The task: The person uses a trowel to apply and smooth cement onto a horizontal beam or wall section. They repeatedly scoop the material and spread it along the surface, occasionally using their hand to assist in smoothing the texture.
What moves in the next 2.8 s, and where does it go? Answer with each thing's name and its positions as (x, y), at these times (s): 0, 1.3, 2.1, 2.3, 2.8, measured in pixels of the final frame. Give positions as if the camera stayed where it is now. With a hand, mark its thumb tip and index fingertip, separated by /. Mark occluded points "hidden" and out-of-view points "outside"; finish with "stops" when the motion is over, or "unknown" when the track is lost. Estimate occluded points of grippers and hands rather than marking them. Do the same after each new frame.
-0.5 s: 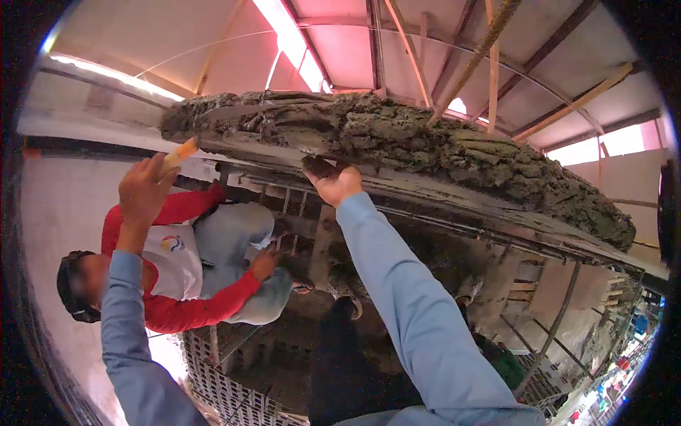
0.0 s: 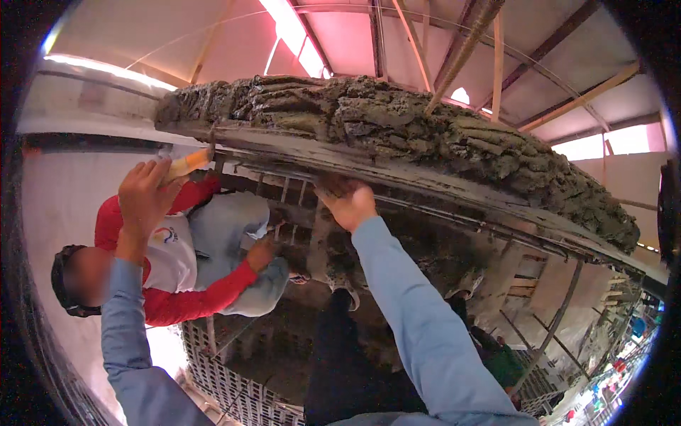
trowel with orange wooden handle: (206, 154) (382, 322) (457, 268) (441, 244) (446, 266)
left hand: (177, 182)/(166, 161) (399, 346)/(401, 350) (472, 273)/(472, 279) (451, 246)/(456, 251) (457, 265)/(462, 270)
right hand: (352, 177)/(336, 171) (579, 330)/(577, 333) (513, 284)/(508, 274) (513, 277)/(508, 265) (515, 269)/(511, 262)

